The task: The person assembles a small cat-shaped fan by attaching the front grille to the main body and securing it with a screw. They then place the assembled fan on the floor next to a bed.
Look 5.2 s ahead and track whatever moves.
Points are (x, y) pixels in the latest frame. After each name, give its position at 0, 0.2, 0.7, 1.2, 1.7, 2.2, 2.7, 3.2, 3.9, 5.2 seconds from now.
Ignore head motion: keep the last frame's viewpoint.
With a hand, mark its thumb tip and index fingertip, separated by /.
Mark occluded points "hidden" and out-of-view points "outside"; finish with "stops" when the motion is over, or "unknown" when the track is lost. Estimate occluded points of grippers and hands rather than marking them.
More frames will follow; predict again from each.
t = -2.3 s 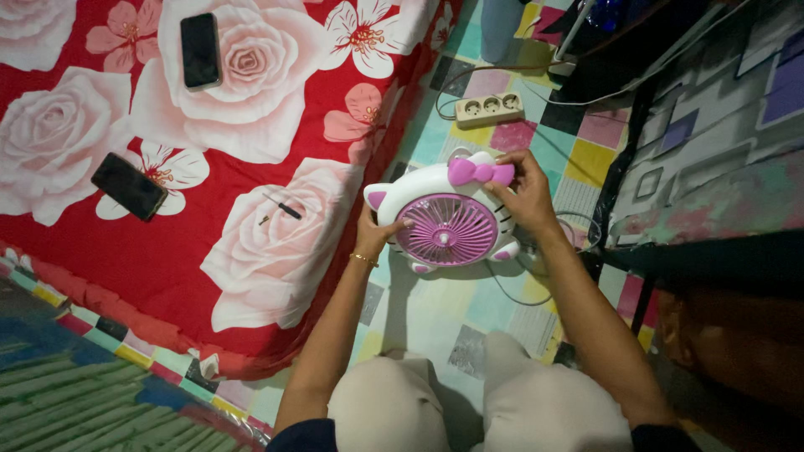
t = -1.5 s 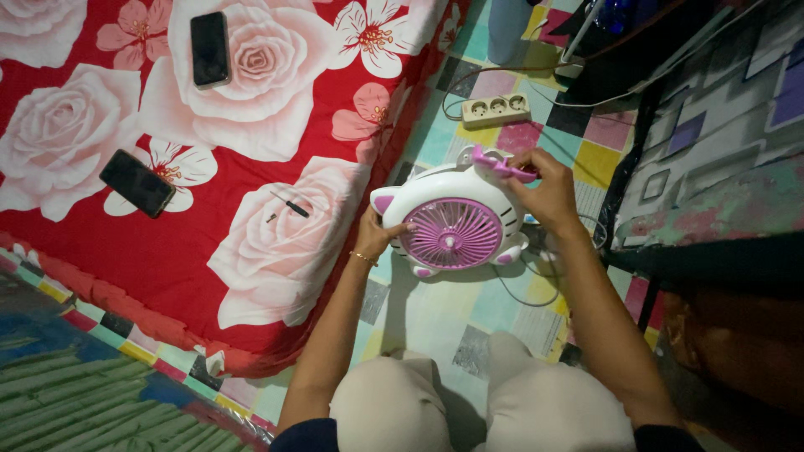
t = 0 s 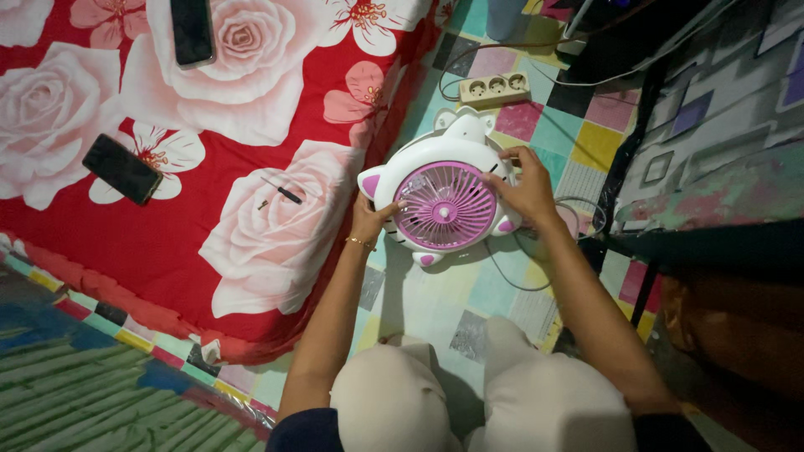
white and pink cat-shaped fan: (443, 196) (442, 194) (451, 198) (464, 196) (467, 194) (467, 195) (466, 194) (470, 196) stops
left hand: (405, 205)/(388, 181) (403, 204)/(386, 180) (407, 204)/(388, 176) (418, 200)/(399, 172) (393, 181)/(399, 171) (402, 182)/(406, 173) (402, 183)/(402, 170) (413, 184)/(410, 171) (409, 182)/(410, 177) (408, 181)/(405, 169)
right hand: (488, 180)/(505, 157) (478, 188)/(500, 153) (494, 178)/(516, 157) (510, 169)/(525, 154) (519, 169)/(529, 154) (516, 165)/(527, 152) (517, 168)/(524, 160) (522, 168)/(529, 158) (517, 170)/(524, 157) (521, 189)/(521, 166)

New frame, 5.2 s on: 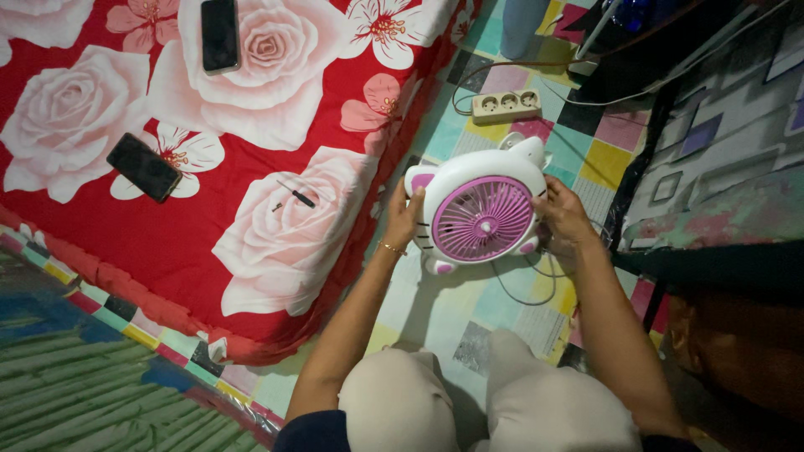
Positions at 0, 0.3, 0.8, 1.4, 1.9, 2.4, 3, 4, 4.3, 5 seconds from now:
white and pink cat-shaped fan: (480, 210) (478, 200) (472, 202) (467, 208) (466, 207) (465, 198) (455, 185) (410, 227) (408, 230) (417, 242)
left hand: (422, 188)/(419, 176) (420, 184)/(417, 168) (417, 188)/(414, 171) (413, 192)/(410, 172) (451, 212)/(412, 168) (514, 258)/(458, 191) (466, 225)/(427, 180) (394, 255)/(389, 240) (392, 262)/(385, 242) (381, 222)/(386, 218)
right hand: (532, 200)/(533, 178) (529, 210)/(540, 168) (526, 186)/(530, 169) (519, 198)/(527, 180) (501, 196)/(512, 178) (488, 194)/(504, 183) (444, 211)/(460, 202) (408, 228)/(404, 207) (408, 230)/(430, 175) (409, 265)/(409, 202)

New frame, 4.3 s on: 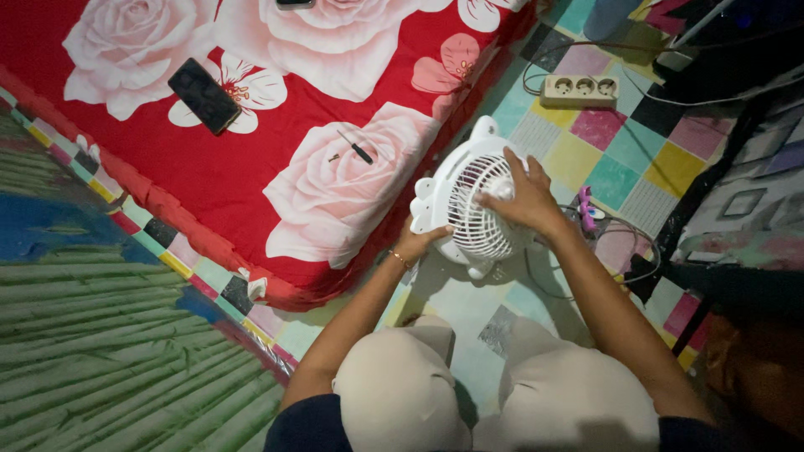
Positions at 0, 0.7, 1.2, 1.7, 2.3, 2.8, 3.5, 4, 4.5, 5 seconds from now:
white and pink cat-shaped fan: (475, 201) (481, 215) (487, 211) (473, 220) (449, 214) (450, 210) (452, 214) (475, 210) stops
small screw: (335, 156) (335, 156) (335, 156) (335, 156) (335, 156) (334, 156) (426, 162) (428, 175) hidden hidden
left hand: (450, 231)/(445, 210) (447, 188)/(447, 186) (473, 171)/(461, 177) (440, 188)/(436, 195) (404, 199)/(403, 189) (405, 201)/(397, 187) (410, 193)/(414, 186) (426, 191)/(430, 186) (431, 191)/(433, 185) (430, 192)/(435, 193)
right hand: (479, 200)/(511, 147) (474, 236)/(483, 172) (475, 236)/(486, 170) (447, 205)/(448, 172) (358, 148)/(355, 146) (320, 156)/(319, 154) (416, 160)/(414, 153) (425, 174)/(424, 169) stops

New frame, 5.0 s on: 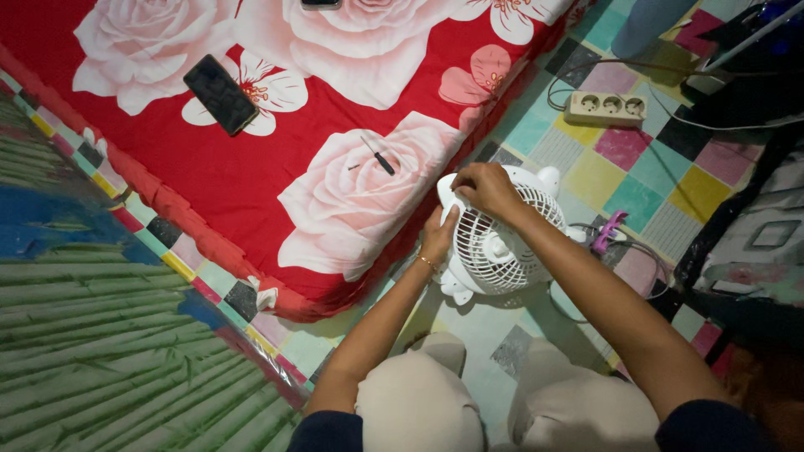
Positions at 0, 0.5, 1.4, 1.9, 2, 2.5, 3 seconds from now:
small black-handled screwdriver: (379, 157) (379, 157) (483, 186) (491, 188) stops
left hand: (455, 209)/(459, 209) (458, 209)/(451, 195) (457, 204)/(458, 198) (464, 203)/(463, 195) (465, 202)/(466, 196) (470, 204)/(470, 201) (474, 204)/(475, 199)
right hand: (459, 192)/(456, 185) (397, 177)/(400, 169) (488, 192)/(490, 183) (500, 195)/(502, 186) (501, 195)/(502, 185) (496, 200)/(497, 189) (496, 189)/(503, 180)

